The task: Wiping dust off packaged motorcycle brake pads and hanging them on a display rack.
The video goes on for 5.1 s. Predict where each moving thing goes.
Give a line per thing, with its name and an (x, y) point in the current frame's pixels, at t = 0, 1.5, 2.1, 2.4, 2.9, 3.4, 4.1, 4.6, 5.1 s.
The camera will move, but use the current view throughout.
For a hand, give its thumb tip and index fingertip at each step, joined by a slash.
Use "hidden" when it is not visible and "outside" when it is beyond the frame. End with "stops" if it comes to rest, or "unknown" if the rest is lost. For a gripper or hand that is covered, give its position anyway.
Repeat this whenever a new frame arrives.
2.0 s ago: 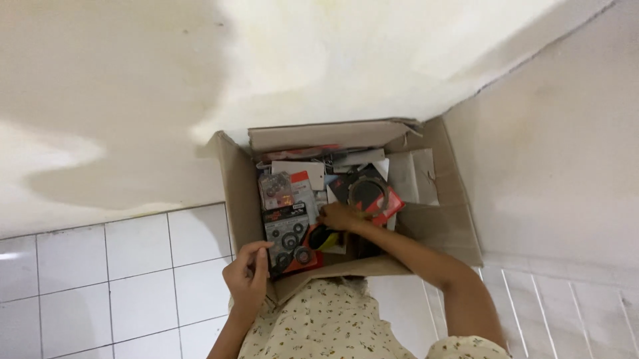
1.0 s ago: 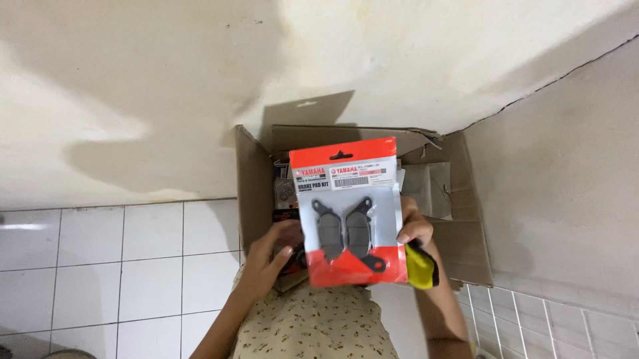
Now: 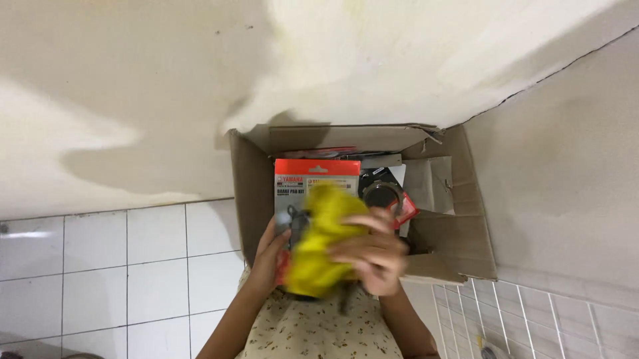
yellow cloth with black trim: (323, 239) (295, 244) (310, 220) (318, 245) (347, 191) (314, 207) (307, 205) (320, 199) (300, 208)
left hand: (288, 232)/(286, 211) (289, 237)/(287, 211) (290, 229)/(278, 209) (297, 231)/(281, 207) (291, 229)/(281, 207) (286, 234)/(271, 205) (284, 240)/(297, 218) (295, 232)/(298, 215) (292, 235)/(295, 221)
right hand: (361, 278)/(348, 258) (304, 269)/(292, 247) (311, 217)/(325, 181) (315, 237)/(315, 213) (345, 188)/(341, 171) (310, 248)/(281, 227) (285, 241)/(272, 223) (317, 209)/(311, 179) (292, 212)/(288, 192)

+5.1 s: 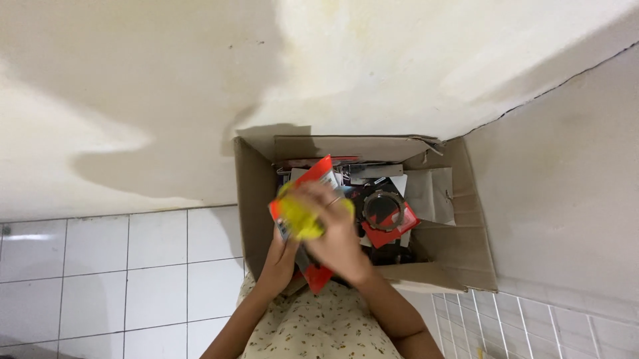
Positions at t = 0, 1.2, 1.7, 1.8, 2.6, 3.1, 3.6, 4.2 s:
red Yamaha brake pad package: (316, 222) (303, 215) (306, 218) (308, 216) (280, 192) stops
yellow cloth with black trim: (305, 212) (317, 200) (324, 223) (319, 218) (306, 256) (309, 256) (306, 264) (314, 255)
left hand: (295, 240)/(298, 226) (269, 228)/(273, 208) (274, 227)/(276, 207) (279, 228)/(285, 212) (253, 210)/(259, 198) (242, 202)/(254, 200) (245, 200)/(258, 198) (247, 201)/(258, 195)
right hand: (297, 216)/(293, 196) (315, 210)/(306, 181) (325, 231)/(310, 209) (314, 227)/(306, 201) (307, 264)/(296, 237) (306, 261)/(300, 237) (297, 268)/(288, 245) (309, 262)/(304, 237)

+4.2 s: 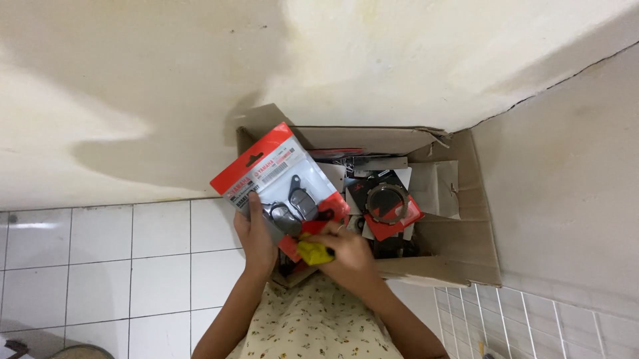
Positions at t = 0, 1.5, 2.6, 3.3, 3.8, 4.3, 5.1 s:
red Yamaha brake pad package: (283, 189) (292, 201) (321, 226) (339, 230) (323, 220) (313, 217) (313, 211)
yellow cloth with black trim: (316, 252) (342, 235) (359, 204) (316, 214) (349, 197) (344, 196) (321, 212)
left hand: (250, 196)/(261, 191) (265, 198)/(275, 197) (296, 210)/(299, 198) (315, 224)/(312, 212) (299, 209)/(300, 196) (290, 208)/(287, 191) (290, 205)/(292, 189)
right hand: (311, 259)/(307, 234) (334, 232)/(338, 210) (354, 184)/(363, 167) (309, 204)/(313, 179) (339, 183)/(348, 166) (333, 185)/(342, 166) (317, 213)/(320, 193)

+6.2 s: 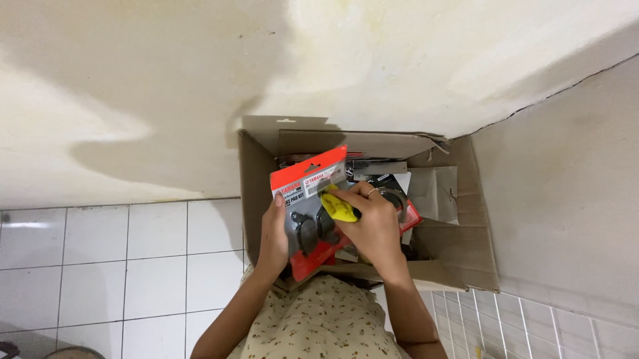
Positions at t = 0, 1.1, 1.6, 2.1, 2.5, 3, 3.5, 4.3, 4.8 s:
red Yamaha brake pad package: (313, 211) (293, 186) (287, 184) (292, 190) (284, 189) (289, 196) (297, 205) (287, 191) (282, 198)
yellow cloth with black trim: (339, 209) (303, 254) (338, 237) (336, 236) (356, 228) (347, 227) (342, 221) (351, 238) (319, 263)
left hand: (279, 199)/(301, 194) (253, 193)/(262, 181) (246, 191)/(257, 180) (252, 192)/(261, 181) (241, 192)/(253, 181) (249, 193)/(261, 183) (267, 196)/(281, 188) (249, 181)/(258, 172) (258, 197)/(295, 186)
right hand: (336, 214)/(335, 191) (296, 255)/(293, 230) (328, 237)/(331, 215) (327, 236)/(326, 215) (346, 227)/(347, 205) (342, 228)/(341, 204) (335, 204)/(338, 184) (339, 219)/(348, 201) (296, 266)/(305, 254)

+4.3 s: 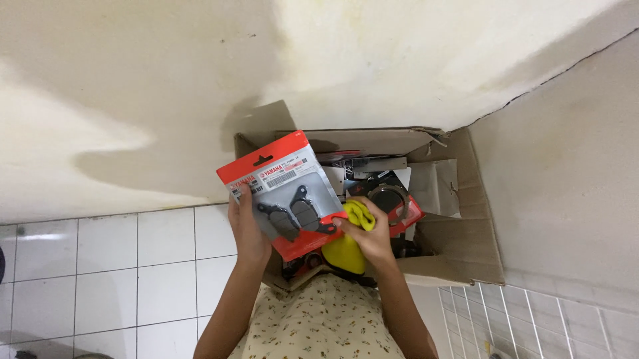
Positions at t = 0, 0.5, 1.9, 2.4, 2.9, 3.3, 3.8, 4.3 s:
red Yamaha brake pad package: (285, 194) (280, 202) (265, 199) (259, 196) (261, 195) (269, 199) (271, 204) (277, 204)
yellow cloth with black trim: (349, 239) (317, 265) (319, 261) (314, 255) (311, 271) (299, 244) (320, 227) (325, 215)
left hand: (245, 187)/(255, 177) (256, 202)/(293, 190) (230, 197)/(272, 162) (229, 195)/(268, 160) (232, 195)/(275, 163) (233, 202)/(279, 168) (231, 210)/(282, 176) (230, 225)/(272, 190)
right hand: (337, 221)/(346, 202) (295, 269)/(303, 257) (309, 249)/(310, 241) (305, 252)/(306, 237) (302, 266)/(303, 251) (294, 242)/(293, 224) (315, 222)/(314, 204) (310, 205)/(316, 190)

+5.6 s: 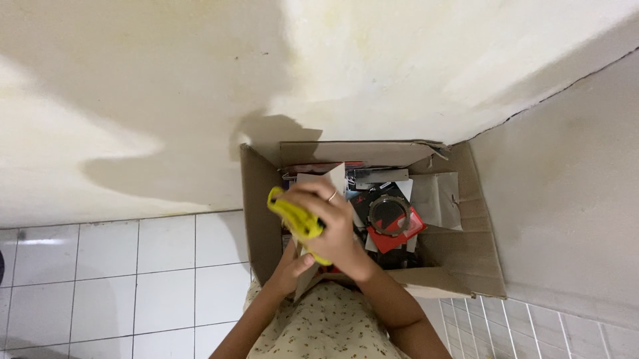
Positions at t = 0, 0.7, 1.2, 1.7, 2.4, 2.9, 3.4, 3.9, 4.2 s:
red Yamaha brake pad package: (319, 224) (258, 212) (282, 215) (259, 207) (261, 211) (257, 210) (259, 211) (264, 212) (309, 237)
yellow cloth with black trim: (299, 219) (341, 231) (392, 191) (314, 229) (309, 229) (323, 222) (294, 238) (291, 241) (321, 202)
left hand: (305, 257)/(311, 224) (233, 239)/(249, 215) (256, 224)/(266, 209) (242, 224)/(263, 204) (244, 236)/(267, 206) (239, 237)/(261, 207) (234, 231)/(258, 204) (243, 232)/(264, 208) (304, 243)/(321, 222)
right hand: (282, 211)/(288, 192) (354, 208)/(351, 200) (405, 237)/(417, 210) (327, 236)/(327, 216) (305, 235)/(317, 229) (338, 212)/(344, 206) (303, 247)/(298, 214) (299, 244)/(292, 223) (323, 211)/(315, 195)

